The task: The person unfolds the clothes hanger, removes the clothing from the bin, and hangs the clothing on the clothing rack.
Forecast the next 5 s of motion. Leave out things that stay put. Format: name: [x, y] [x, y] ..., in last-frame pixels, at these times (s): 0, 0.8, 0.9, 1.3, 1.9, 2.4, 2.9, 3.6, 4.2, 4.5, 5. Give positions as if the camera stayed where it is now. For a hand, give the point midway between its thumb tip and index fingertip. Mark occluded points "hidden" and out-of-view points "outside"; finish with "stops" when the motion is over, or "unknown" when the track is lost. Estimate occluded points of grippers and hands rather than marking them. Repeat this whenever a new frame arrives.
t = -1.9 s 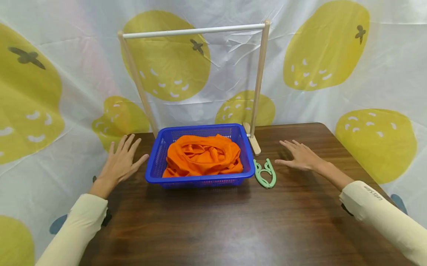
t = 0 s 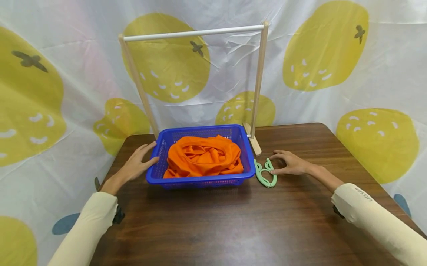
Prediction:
green folding clothes hanger: [268, 182] [268, 182] [268, 182] [269, 182] [270, 180] [270, 172] [268, 159] [253, 149] [238, 147] [233, 146] [224, 149]
right hand: [270, 163] [269, 163] [269, 163] [270, 161] [271, 156] [272, 148] [270, 135] [256, 125] [242, 123] [237, 122] [227, 124]

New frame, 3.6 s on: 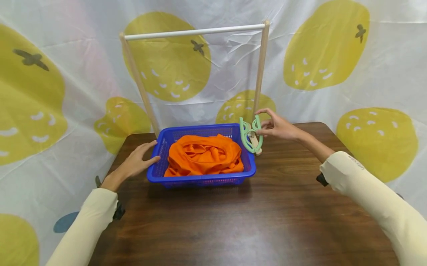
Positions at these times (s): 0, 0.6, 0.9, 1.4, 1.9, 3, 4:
green folding clothes hanger: [254, 149] [239, 146] [234, 145] [224, 148] [217, 151] [208, 151] [209, 139]
left hand: [165, 148] [166, 147] [172, 144] [185, 137] [196, 131] [197, 131] [182, 136]
right hand: [257, 124] [242, 122] [238, 121] [227, 123] [219, 127] [212, 126] [220, 114]

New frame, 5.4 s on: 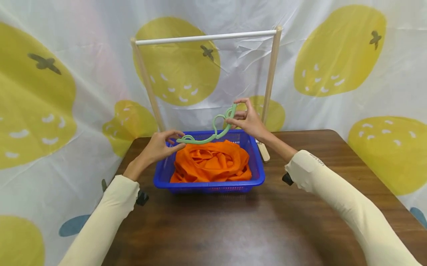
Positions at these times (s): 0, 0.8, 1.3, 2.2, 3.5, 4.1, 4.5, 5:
green folding clothes hanger: [216, 136] [210, 135] [210, 130] [209, 124] [214, 122] [215, 124] stops
left hand: [189, 141] [191, 137] [191, 133] [191, 132] [197, 134] [198, 132] [198, 131] [195, 128]
right hand: [232, 113] [230, 114] [233, 122] [234, 127] [219, 125] stops

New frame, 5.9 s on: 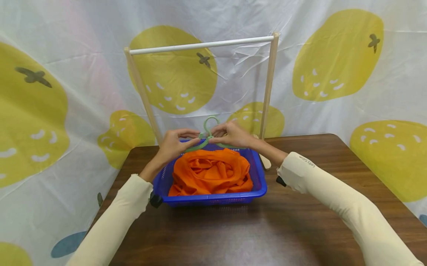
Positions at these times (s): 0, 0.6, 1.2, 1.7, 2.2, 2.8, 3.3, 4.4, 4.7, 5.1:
green folding clothes hanger: [209, 137] [209, 140] [214, 138] [216, 136] [216, 133] [216, 128] [215, 128] [205, 128] [198, 130] [195, 133]
left hand: [203, 137] [202, 134] [185, 126] [174, 127] [165, 133] [161, 140] [174, 141] [182, 142] [193, 138] [199, 136]
right hand: [211, 140] [212, 142] [216, 141] [218, 138] [218, 134] [218, 129] [217, 130] [222, 137] [217, 139] [214, 142]

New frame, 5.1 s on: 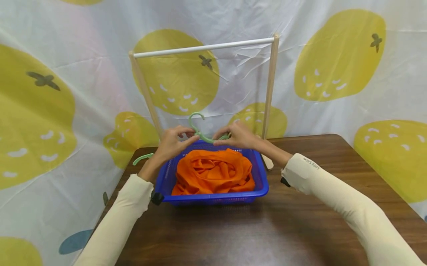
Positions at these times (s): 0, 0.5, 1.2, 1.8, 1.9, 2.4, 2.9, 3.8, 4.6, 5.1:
green folding clothes hanger: [197, 134] [195, 135] [194, 134] [199, 134] [199, 134] [198, 136] [197, 137] [190, 133] [188, 132] [195, 134]
right hand: [216, 142] [221, 141] [223, 136] [211, 131] [211, 131] [218, 124] [228, 120] [247, 120] [249, 131] [235, 137]

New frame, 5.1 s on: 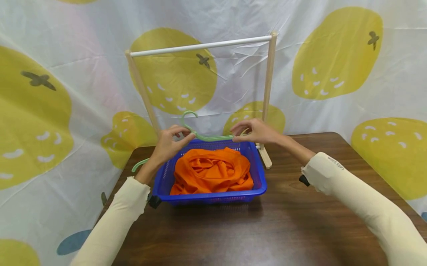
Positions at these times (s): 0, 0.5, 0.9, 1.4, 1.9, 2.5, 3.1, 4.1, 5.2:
green folding clothes hanger: [193, 133] [195, 134] [206, 126] [215, 125] [224, 126] [240, 128] [250, 138] [241, 141] [233, 136]
left hand: [197, 136] [197, 138] [186, 144] [189, 144] [197, 144] [191, 146] [188, 150] [188, 150] [194, 142]
right hand: [234, 136] [233, 138] [242, 134] [238, 133] [226, 129] [241, 130] [251, 138] [242, 141] [234, 136]

